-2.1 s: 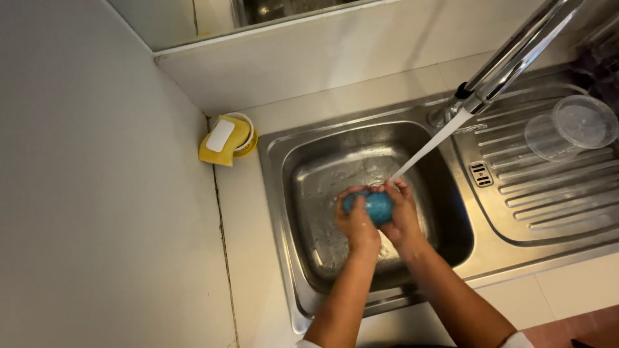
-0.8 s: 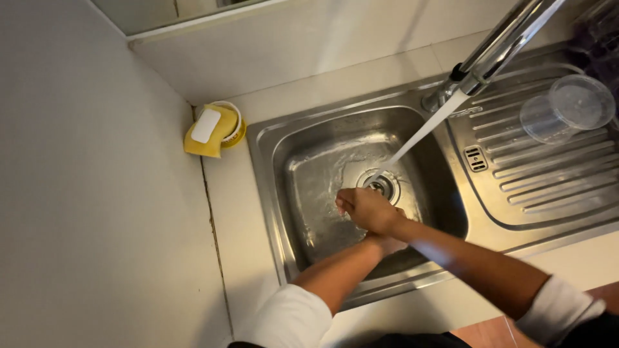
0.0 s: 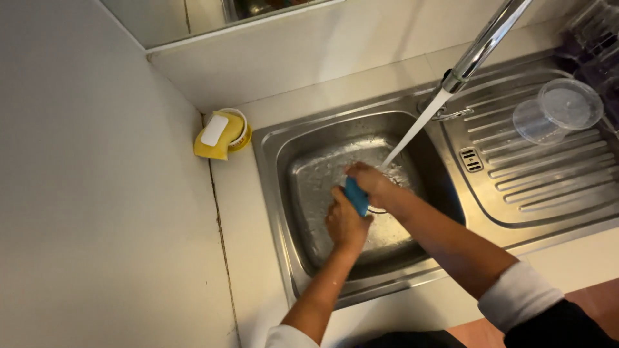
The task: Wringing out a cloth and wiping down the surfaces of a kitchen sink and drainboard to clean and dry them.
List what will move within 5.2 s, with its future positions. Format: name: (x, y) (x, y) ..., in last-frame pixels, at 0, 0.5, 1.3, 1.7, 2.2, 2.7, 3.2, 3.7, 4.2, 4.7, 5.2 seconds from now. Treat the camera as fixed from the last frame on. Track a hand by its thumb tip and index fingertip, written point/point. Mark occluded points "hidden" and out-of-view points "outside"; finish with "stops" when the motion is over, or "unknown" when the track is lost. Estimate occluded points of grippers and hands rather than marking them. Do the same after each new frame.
blue cloth: (356, 196) (365, 250) (355, 221) (358, 215) (382, 243) (351, 207) (364, 221) (360, 219) (446, 219) (572, 236) (600, 259)
left hand: (371, 221)/(342, 192) (380, 257)/(373, 242) (346, 221)/(341, 212) (366, 235)/(373, 228) (410, 245)/(405, 249) (377, 232)/(376, 229) (389, 231)/(371, 228) (352, 211)/(351, 215) (381, 236)/(366, 214) (557, 232)/(530, 238) (542, 273)/(548, 266)
right hand: (346, 169)/(347, 171) (361, 229)/(349, 221) (361, 231)/(362, 224) (374, 205)/(314, 181) (343, 216)/(346, 215) (345, 203)/(343, 201) (431, 130)/(429, 138) (412, 170)/(419, 146) (481, 221)/(485, 216) (585, 208)/(586, 177) outside

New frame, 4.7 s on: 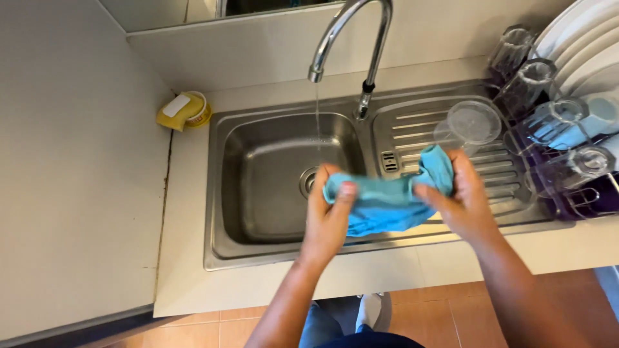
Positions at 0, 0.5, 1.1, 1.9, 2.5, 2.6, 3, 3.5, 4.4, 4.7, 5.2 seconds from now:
blue cloth: (389, 200) (411, 223) (417, 259) (391, 236) (368, 251) (436, 257) (524, 258) (405, 169) (327, 266) (214, 272) (408, 258)
left hand: (350, 181)/(343, 190) (331, 208)/(333, 201) (329, 311)/(338, 325) (322, 285)/(311, 289) (326, 251)/(311, 239) (333, 244)/(319, 233) (348, 238)/(335, 228) (347, 241)/(339, 228) (212, 312)/(219, 304) (188, 292)/(194, 284) (323, 276)/(331, 270)
right hand: (416, 186)/(426, 164) (485, 221)/(492, 185) (542, 338)/(529, 323) (466, 232)/(479, 226) (341, 289)/(324, 259) (451, 261)/(421, 239) (495, 261)/(518, 238) (373, 165)/(379, 143) (327, 278)/(310, 249) (239, 298)/(218, 286) (387, 269)/(398, 246)

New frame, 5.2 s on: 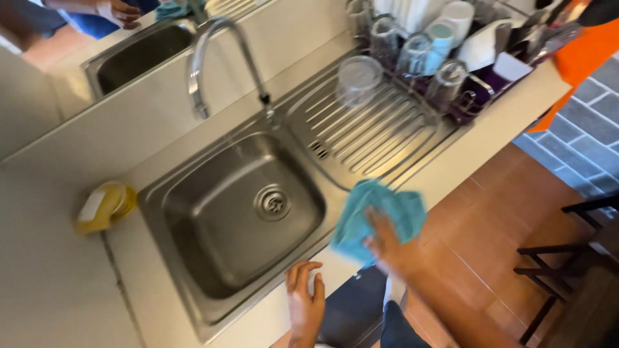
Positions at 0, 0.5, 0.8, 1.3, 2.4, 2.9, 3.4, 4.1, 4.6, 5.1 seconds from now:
blue cloth: (378, 218) (502, 128) (467, 148) (424, 143) (338, 251) (177, 285) (203, 325) (410, 143) (394, 112) (363, 159)
left hand: (315, 275)/(319, 267) (366, 234)/(355, 222) (369, 233)/(356, 223) (373, 235)/(357, 222) outside outside (218, 334)/(202, 331) (319, 226)/(301, 217) stops
right hand: (367, 238)/(366, 214) (484, 125)/(498, 107) (450, 154)/(462, 131) (390, 160)/(388, 132) (349, 286)/(325, 254) (153, 310)/(141, 284) (242, 303)/(204, 314) (371, 146)/(394, 121) (361, 107)/(380, 87) (342, 172)/(346, 148)

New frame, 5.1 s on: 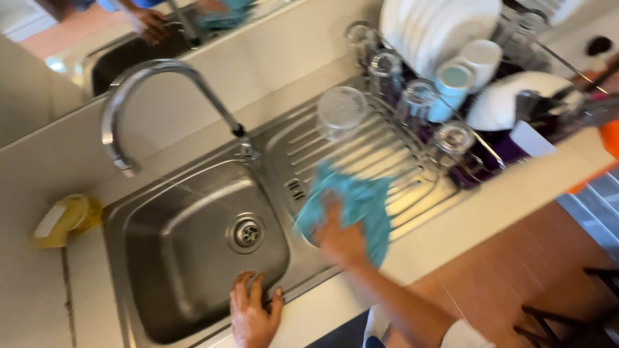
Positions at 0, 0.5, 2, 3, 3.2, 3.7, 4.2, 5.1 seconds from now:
blue cloth: (346, 211) (473, 221) outside outside (313, 304) (293, 175) (284, 182) (291, 221)
left hand: (278, 290)/(264, 274) (279, 290)/(267, 275) outside outside outside/(123, 344) outside/(131, 341) outside/(129, 340) outside/(128, 335)
right hand: (320, 222)/(330, 194) (449, 223)/(435, 210) outside outside (293, 338)/(288, 293) (268, 190)/(260, 156) (282, 203)/(284, 199) (301, 245)/(309, 241)

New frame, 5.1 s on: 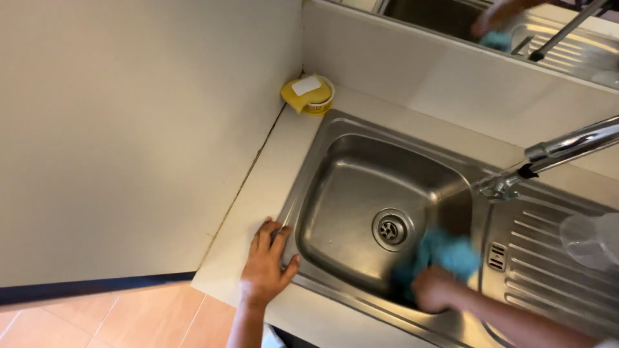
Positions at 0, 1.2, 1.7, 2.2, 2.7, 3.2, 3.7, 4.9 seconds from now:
blue cloth: (435, 263) (340, 205) (373, 187) (406, 276) (392, 237) (414, 201) (421, 204) (424, 200)
chrome faucet lever handle: (500, 194) (500, 194) (500, 194) (500, 194) (500, 194) (494, 198) (506, 206) hidden
left hand: (298, 257)/(291, 231) (293, 247)/(290, 221) (292, 250)/(289, 224) (293, 252)/(290, 227) (389, 225)/(379, 200) (441, 196)/(446, 191) (450, 194)/(450, 199) (445, 161)/(438, 138)
right hand: (426, 289)/(434, 294) (325, 229)/(330, 196) (363, 203)/(367, 180) (390, 272)/(392, 278) (410, 228)/(400, 221) (502, 198)/(496, 204) (508, 208)/(499, 207) (445, 191)/(441, 182)

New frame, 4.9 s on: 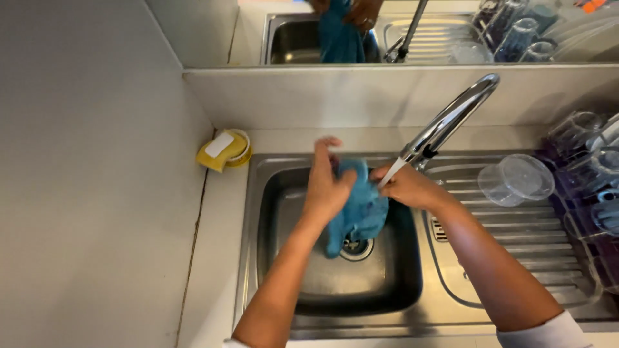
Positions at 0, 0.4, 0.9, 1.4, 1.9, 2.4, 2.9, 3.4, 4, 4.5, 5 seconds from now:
blue cloth: (358, 208) (361, 214) (337, 198) (339, 229) (373, 246) (353, 244) (387, 270) (359, 268) (339, 266) (342, 248) hidden
left hand: (355, 173)/(343, 154) (362, 178)/(356, 177) (312, 166)/(310, 160) (321, 208)/(334, 212) (356, 220)/(371, 226) (350, 229)/(342, 224) (405, 267)/(392, 257) (389, 293)/(386, 290) (363, 286)/(365, 289) (369, 259)/(363, 260) (384, 292)/(379, 295)
right hand: (375, 190)/(369, 182) (363, 197)/(360, 167) (330, 207)/(335, 193) (347, 252)/(347, 216) (381, 223)/(373, 210) (363, 228)/(369, 223) (370, 252)/(335, 228) (327, 248)/(324, 258) (311, 246)/(319, 259) (338, 237)/(330, 236) (325, 257)/(324, 267)

